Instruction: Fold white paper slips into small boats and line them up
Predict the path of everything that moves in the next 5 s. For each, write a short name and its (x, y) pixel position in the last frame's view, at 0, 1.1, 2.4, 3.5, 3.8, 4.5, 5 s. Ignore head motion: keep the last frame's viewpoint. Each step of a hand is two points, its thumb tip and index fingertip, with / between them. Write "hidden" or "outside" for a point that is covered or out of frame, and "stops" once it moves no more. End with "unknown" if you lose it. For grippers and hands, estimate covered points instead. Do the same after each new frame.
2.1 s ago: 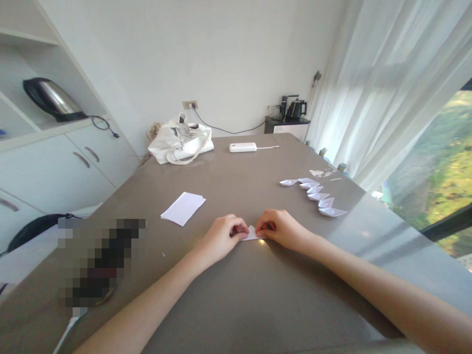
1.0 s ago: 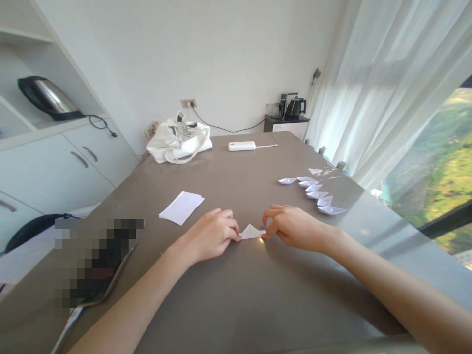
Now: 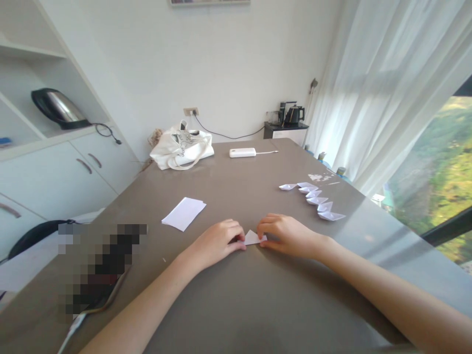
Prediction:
folded white paper slip: (252, 238) (251, 232) (253, 232) (258, 232) (255, 228) (256, 229) (255, 233)
left hand: (245, 246)/(242, 245) (247, 228)/(245, 236) (258, 235)/(251, 230) (254, 233)/(256, 231) (248, 228)/(252, 231) (248, 237)/(254, 235) (253, 231)/(254, 228)
right hand: (262, 242)/(262, 242) (258, 223)/(257, 229) (254, 231)/(254, 218) (253, 231)/(262, 231) (256, 224)/(253, 227) (259, 219)/(256, 227) (257, 224)/(257, 228)

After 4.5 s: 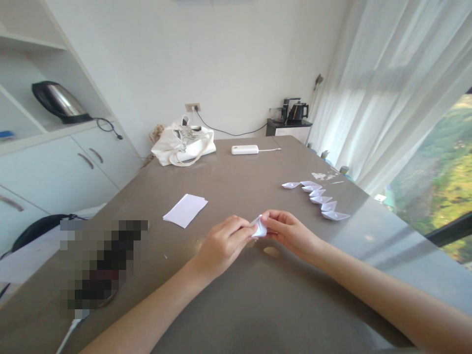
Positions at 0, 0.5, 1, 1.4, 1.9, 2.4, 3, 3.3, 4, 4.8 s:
folded white paper slip: (260, 228) (259, 232) (259, 233) (259, 233) (261, 234) (259, 232) (263, 235) (262, 232) (260, 237) (254, 238)
left hand: (251, 236)/(258, 233) (257, 230)/(258, 227) (255, 232)/(256, 235) (253, 232)/(254, 235) (257, 237)/(261, 236) (257, 233)/(256, 236) (259, 229)/(259, 235) stops
right hand: (263, 218)/(260, 225) (261, 223)/(261, 227) (257, 232)/(263, 234) (258, 228)/(261, 233) (258, 233)/(269, 236) (258, 233)/(264, 237) (260, 230)/(269, 229) (260, 227)/(259, 229) (260, 231)/(265, 226) (257, 231)/(258, 230)

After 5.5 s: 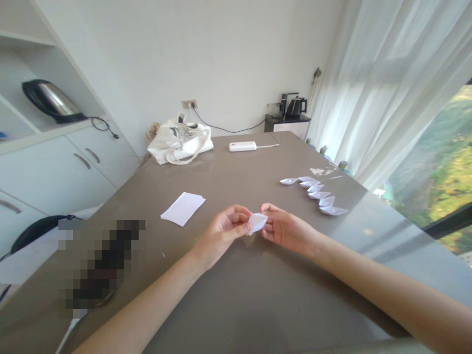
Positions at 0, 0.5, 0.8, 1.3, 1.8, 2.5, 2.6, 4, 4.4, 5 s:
folded white paper slip: (257, 222) (250, 218) (252, 234) (253, 236) (255, 237) (252, 238) (252, 239) (252, 233) (252, 226) (253, 222)
left hand: (254, 225)/(251, 217) (244, 213)/(246, 205) (255, 222)/(254, 222) (258, 226)/(255, 221) (258, 227)/(257, 228) (255, 235)/(254, 224) (257, 236)/(255, 225) (253, 222)/(250, 226) (250, 221)/(250, 222) (255, 236)/(248, 228)
right hand: (263, 215)/(264, 210) (261, 223)/(261, 218) (257, 228)/(257, 224) (258, 230)/(258, 234) (260, 231)/(261, 236) (253, 230)/(251, 237) (253, 232)/(252, 236) (253, 228)/(254, 233) (255, 226)/(254, 232) (256, 231)/(256, 233)

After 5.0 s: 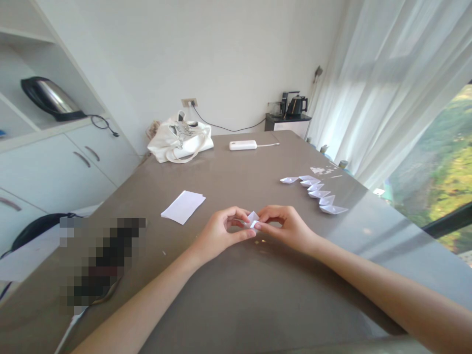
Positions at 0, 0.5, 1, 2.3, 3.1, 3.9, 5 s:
folded white paper slip: (253, 220) (253, 225) (255, 221) (254, 232) (252, 225) (253, 221) (255, 230)
left hand: (255, 234)/(248, 226) (255, 224)/(248, 224) (254, 223)/(247, 225) (256, 223)/(254, 228) (250, 216)/(249, 223) (252, 217)/(250, 225) (261, 227)/(254, 236)
right hand: (256, 229)/(256, 231) (256, 228)/(259, 222) (258, 221)/(256, 214) (253, 229)/(252, 219) (250, 227)/(256, 240) (253, 226)/(255, 238) (255, 227)/(261, 242)

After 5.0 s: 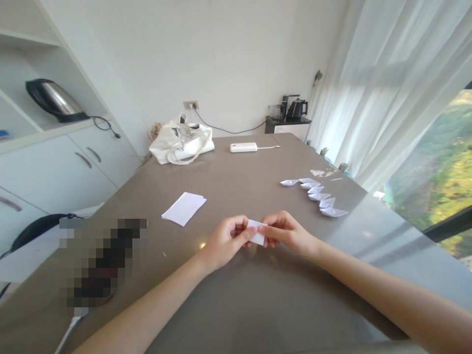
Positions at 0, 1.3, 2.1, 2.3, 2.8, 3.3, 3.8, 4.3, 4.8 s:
folded white paper slip: (256, 232) (253, 225) (257, 242) (258, 243) (258, 242) (258, 241) (257, 240) stops
left hand: (262, 229)/(255, 239) (251, 223)/(252, 223) (254, 248)/(250, 246) (253, 246)/(248, 245) (253, 246)/(249, 246) (253, 242)/(249, 246) (250, 237)/(249, 244) stops
right hand: (256, 229)/(261, 244) (256, 224)/(257, 227) (263, 240)/(261, 244) (264, 247)/(260, 251) (264, 246)/(261, 249) (262, 238)/(258, 242) (261, 233)/(263, 238) stops

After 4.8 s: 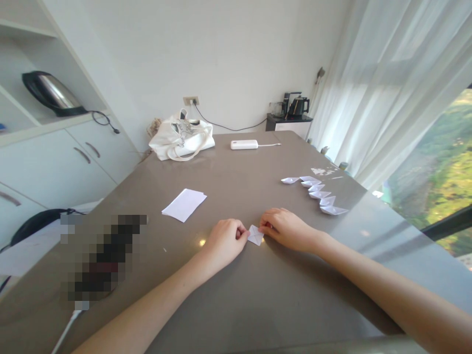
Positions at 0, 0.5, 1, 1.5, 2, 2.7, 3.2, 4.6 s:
folded white paper slip: (255, 235) (254, 235) (254, 236) (255, 235) (255, 234) (253, 231) (256, 222) (254, 222)
left hand: (248, 231)/(247, 239) (248, 231)/(244, 239) (247, 232)/(240, 233) (245, 235)/(240, 235) (247, 235)/(247, 233) (250, 231)/(251, 227) (250, 221)/(255, 219) (252, 217)/(251, 214)
right hand: (261, 228)/(265, 231) (258, 227)/(266, 231) (259, 229)/(268, 225) (266, 231)/(269, 226) (260, 230)/(259, 230) (258, 228)/(259, 230) (260, 219)/(265, 222) (259, 216)/(256, 220)

